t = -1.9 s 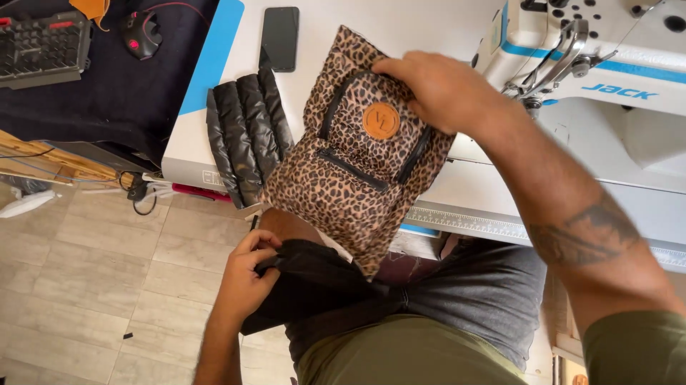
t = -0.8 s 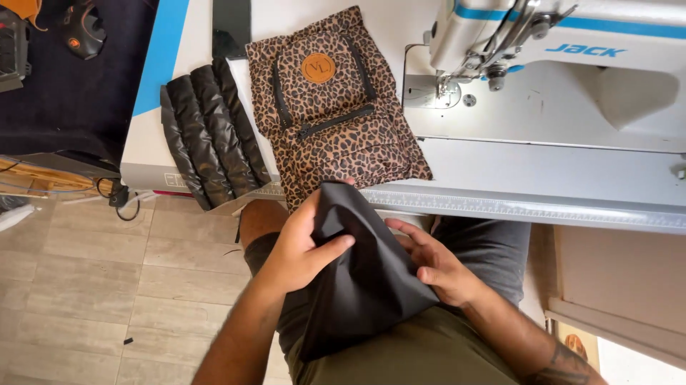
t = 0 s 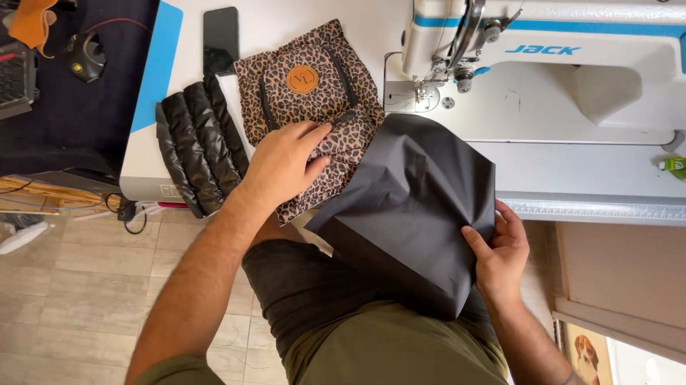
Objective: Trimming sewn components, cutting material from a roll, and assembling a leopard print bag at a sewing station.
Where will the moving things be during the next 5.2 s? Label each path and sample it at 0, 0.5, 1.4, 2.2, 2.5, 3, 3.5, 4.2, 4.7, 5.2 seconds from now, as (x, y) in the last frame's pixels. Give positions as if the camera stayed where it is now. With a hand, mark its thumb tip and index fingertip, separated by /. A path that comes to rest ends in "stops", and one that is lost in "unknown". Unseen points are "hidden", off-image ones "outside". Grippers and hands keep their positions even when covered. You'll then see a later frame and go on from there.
leopard print bag panel: (316, 112) (308, 105) (138, 135) (145, 109) (164, 115) (217, 106) (248, 93) (256, 103) (257, 102) (247, 84)
black lining fabric: (413, 209) (406, 210) (311, 155) (307, 104) (303, 104) (333, 128) stops
black quilted panel with white backing: (200, 144) (200, 144) (200, 144) (200, 144) (200, 144) (200, 144) (200, 144) (223, 206) (323, 317) (287, 172)
left hand: (325, 160)/(329, 130) (270, 84)/(273, 86) (162, 173)/(137, 168) (173, 128)/(167, 114) (183, 127)/(175, 114) (242, 122)/(231, 105) (253, 198)/(241, 151) (223, 246)/(247, 218) (248, 248)/(276, 242) (212, 133)/(222, 127)
right hand: (462, 228)/(495, 200) (459, 224)/(487, 200) (362, 126)/(370, 89) (334, 146)/(329, 133) (322, 144)/(322, 127) (296, 94)/(298, 77) (333, 70)/(329, 51) (337, 84)/(341, 68) stops

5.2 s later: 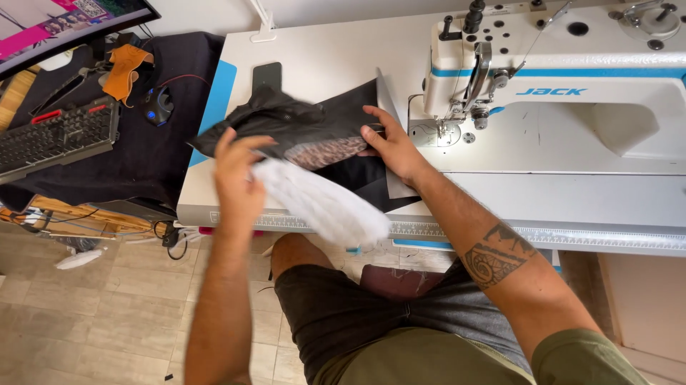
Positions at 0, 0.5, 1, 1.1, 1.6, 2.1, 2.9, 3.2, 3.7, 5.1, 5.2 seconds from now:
leopard print bag panel: (289, 128) (226, 103) (255, 183) (260, 185) (261, 188) (271, 188) (261, 181) (315, 195) (286, 163) (257, 179) (255, 183)
black quilted panel with white backing: (319, 201) (232, 172) (309, 190) (315, 186) (317, 173) (333, 185) (320, 179) (253, 149) (284, 301) (326, 183) (325, 189)
left hand: (258, 168)/(267, 163) (186, 108)/(197, 105) (311, 135)/(303, 133) (319, 137)/(310, 134) (328, 118)/(326, 120) (347, 124)/(347, 117) (307, 226)/(262, 191) (228, 173)/(177, 129) (301, 215)/(336, 206) (350, 140)/(360, 134) (350, 140)/(359, 137)
right hand: (363, 128)/(365, 110) (356, 147)/(353, 128) (357, 138)/(355, 135) (355, 138)/(357, 143) (352, 140)/(352, 146) (356, 140)/(353, 142) (361, 138)/(359, 139) (365, 148)/(363, 140) (366, 150)/(364, 138) (361, 156)/(360, 147) (364, 159)/(362, 149)

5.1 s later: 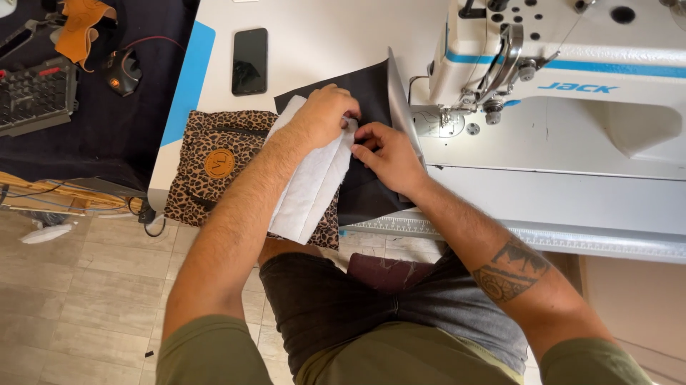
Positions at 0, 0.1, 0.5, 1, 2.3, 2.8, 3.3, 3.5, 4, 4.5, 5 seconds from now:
leopard print bag panel: (238, 166) (233, 171) (223, 181) (218, 188) (261, 155) (283, 139) (292, 121) (298, 117) (296, 102) (297, 97) (323, 99)
black lining fabric: (359, 150) (359, 150) (349, 148) (360, 148) (370, 178) (379, 176) (381, 198) stops
black quilted panel with white backing: (316, 176) (316, 182) (310, 179) (303, 185) (313, 185) (331, 178) (333, 181) (333, 179) (330, 177) (328, 174) (337, 161)
left hand: (343, 125)/(354, 119) (343, 125)/(353, 123) (336, 125)/(347, 126) (331, 126)/(342, 127) (353, 124)/(360, 126) (373, 120)/(381, 113) (375, 120)/(383, 109) (375, 120)/(383, 112) (373, 118)/(385, 108) (375, 119)/(383, 108) (370, 107)/(371, 99)
right hand: (356, 146)/(354, 135) (359, 149)/(356, 138) (376, 170)/(368, 151) (365, 189)/(371, 151) (293, 253)/(304, 208) (328, 248)/(343, 225) (377, 178)/(375, 161) (375, 178)/(374, 161) (378, 169)/(379, 151) (378, 165)/(380, 150) (376, 170)/(380, 154)

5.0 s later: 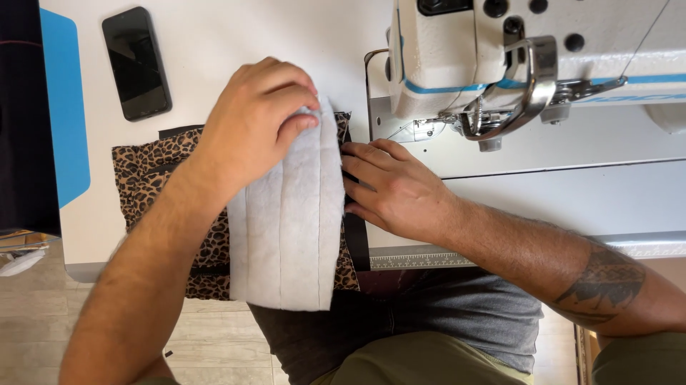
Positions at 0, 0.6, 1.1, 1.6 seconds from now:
black quilted panel with white backing: (287, 209) (290, 202) (282, 197) (284, 195)
left hand: (317, 120)/(316, 110) (335, 207)/(331, 136) (326, 204)/(331, 131) (315, 194)/(335, 139)

